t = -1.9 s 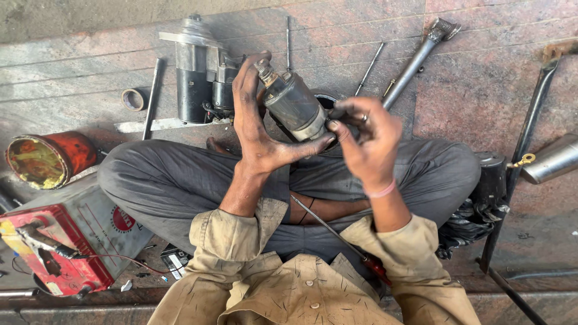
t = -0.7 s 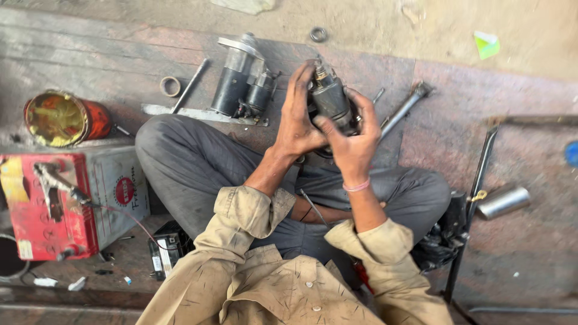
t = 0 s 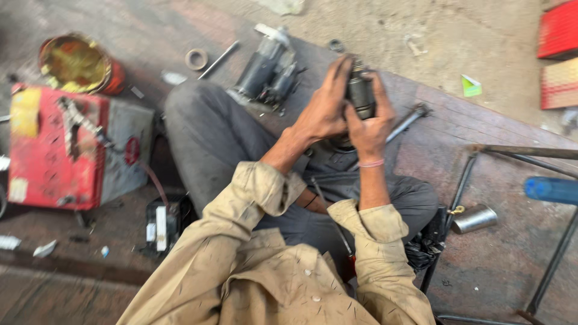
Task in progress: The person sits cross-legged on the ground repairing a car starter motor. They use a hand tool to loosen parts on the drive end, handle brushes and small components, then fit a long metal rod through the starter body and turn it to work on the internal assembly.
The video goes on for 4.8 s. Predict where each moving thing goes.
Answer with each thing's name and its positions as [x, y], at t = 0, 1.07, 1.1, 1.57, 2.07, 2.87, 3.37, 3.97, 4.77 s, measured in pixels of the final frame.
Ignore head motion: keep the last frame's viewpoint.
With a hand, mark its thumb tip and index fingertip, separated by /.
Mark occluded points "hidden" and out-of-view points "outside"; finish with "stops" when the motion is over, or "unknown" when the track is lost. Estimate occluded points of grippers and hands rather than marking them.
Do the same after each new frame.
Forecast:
starter motor drive housing with solenoid: [359, 97] [357, 102] [356, 102] [353, 105] [351, 105] [352, 102] [352, 88] [336, 90] [333, 92]
long T-handle socket wrench: hidden hidden hidden hidden hidden [391, 92] [395, 95] [479, 155] [419, 142]
left hand: [352, 116]/[347, 61] [83, 195]/[59, 190] [84, 194]/[62, 189] [35, 196]/[0, 193] [204, 162]/[195, 145] [348, 109]/[344, 46] [355, 121]/[341, 43] [348, 113]/[319, 46] [351, 108]/[299, 56]
right hand: [348, 103]/[370, 75] [351, 96]/[372, 72] [350, 96]/[370, 72] [346, 97]/[363, 74] [368, 103]/[366, 71] [383, 85]/[366, 67] [389, 87]/[392, 55] [468, 144]/[468, 137] [430, 144]/[438, 147]

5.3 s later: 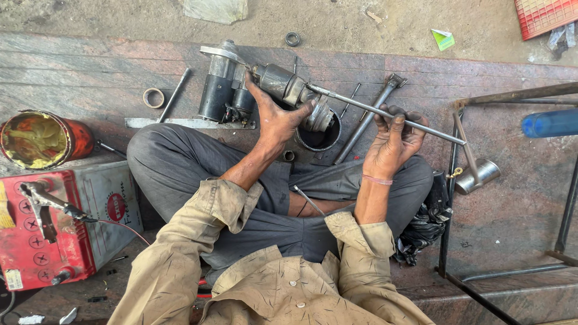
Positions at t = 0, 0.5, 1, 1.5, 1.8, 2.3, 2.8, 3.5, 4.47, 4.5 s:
long T-handle socket wrench: [388, 115] [386, 117] [386, 119] [386, 120] [387, 120] [382, 122] [380, 121] [385, 127] [393, 223] [393, 222]
right hand: [398, 118]/[408, 117] [403, 123]/[405, 115] [401, 120]/[402, 117] [400, 121]/[403, 119] [403, 122]/[403, 118] [396, 124]/[396, 117] [398, 124]/[396, 120] [397, 123]/[396, 122] [391, 209]/[402, 213] [390, 209]/[407, 210]

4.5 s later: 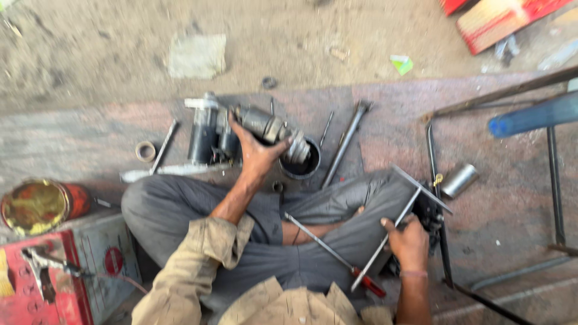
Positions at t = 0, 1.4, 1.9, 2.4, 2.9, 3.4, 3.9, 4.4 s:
long T-handle socket wrench: [388, 236] hidden hidden [399, 264] stops
small brass-coloured bolt: hidden hidden [328, 134] [293, 143] [294, 151] [294, 152] hidden hidden
left hand: [290, 140]/[230, 110] [292, 137]/[235, 105] [291, 136]/[239, 105] [254, 123]/[238, 109] [259, 125]/[240, 109] [262, 127]/[243, 109] [285, 141]/[234, 107] [274, 134]/[228, 109]
right hand: [384, 223]/[400, 222] [335, 124]/[336, 118] [333, 131]/[333, 124] [301, 150]/[304, 143] [301, 155]/[309, 152] [289, 154]/[300, 151] [281, 186]/[295, 150] [421, 213]/[439, 207]

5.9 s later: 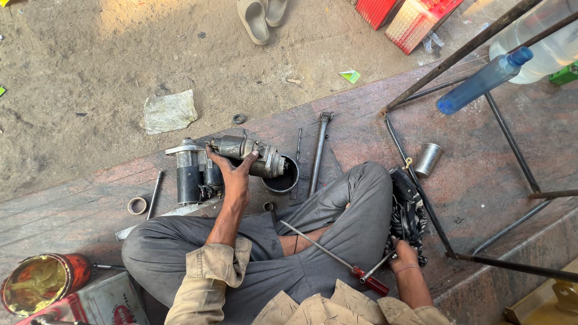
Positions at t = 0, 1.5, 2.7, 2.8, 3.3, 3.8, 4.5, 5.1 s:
long T-handle socket wrench: [387, 259] [297, 182] [385, 151] [355, 160] [326, 162] [320, 159] [300, 161] [288, 162]
left hand: [256, 155]/[207, 146] [259, 158]/[206, 145] [249, 153]/[208, 142] [249, 152]/[208, 143] [250, 152]/[208, 147] [247, 152]/[206, 149] [243, 149]/[205, 150] [238, 147]/[204, 150]
right hand: [391, 232]/[391, 230] [305, 216]/[312, 193] [443, 147]/[442, 148] [419, 157]/[415, 159] [375, 161]/[371, 160] [367, 156]/[370, 154] [360, 158]/[364, 150] [357, 156]/[359, 149]

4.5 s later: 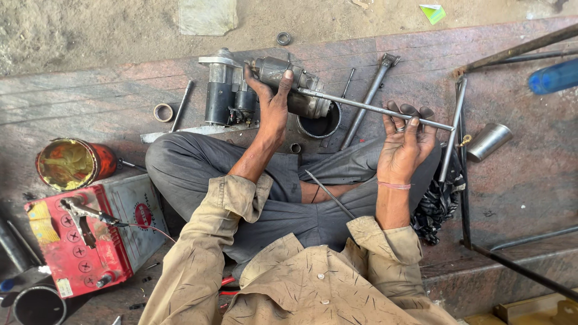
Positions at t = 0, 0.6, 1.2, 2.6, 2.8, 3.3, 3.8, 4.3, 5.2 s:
long T-handle socket wrench: [379, 110] [375, 108] [375, 106] [367, 129] [366, 132] [360, 135] [356, 143] [349, 141] [355, 142]
left hand: [290, 76]/[247, 67] [285, 73]/[246, 67] [282, 73]/[243, 69] [284, 77]/[247, 62] [286, 76]/[248, 62] [280, 73]/[247, 58] [281, 75]/[250, 57] [272, 73]/[246, 58] [278, 75]/[250, 56]
right hand: [415, 119]/[423, 111] [413, 116]/[417, 108] [426, 114]/[419, 104] [446, 147]/[433, 154] [441, 165]/[446, 154] [424, 177]/[421, 173] [422, 178]/[409, 183] [403, 193]/[411, 177] [410, 195]/[414, 182]

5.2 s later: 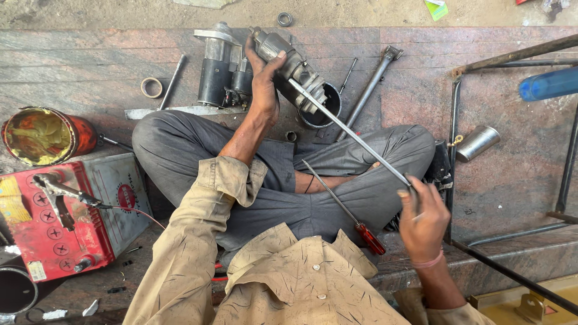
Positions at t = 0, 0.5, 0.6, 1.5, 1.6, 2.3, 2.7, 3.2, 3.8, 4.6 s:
starter motor drive housing with solenoid: [288, 67] [288, 67] [289, 67] [274, 66] stops
long T-handle socket wrench: [352, 135] [346, 139] [345, 140] [325, 132] [325, 132] [325, 129] [329, 129] [328, 129] [337, 125] [327, 131]
left hand: [281, 58]/[251, 35] [282, 59]/[250, 36] [283, 57]/[250, 32] [267, 57]/[238, 30] [268, 57]/[240, 29] stops
right hand: [402, 189]/[407, 177] [402, 183]/[394, 186] [399, 186]/[396, 181] [390, 179]/[379, 184] [389, 180]/[381, 177] [388, 180]/[375, 180] [389, 183]/[392, 170] [385, 183]/[379, 186] [393, 186]/[401, 166] [393, 180]/[384, 174]

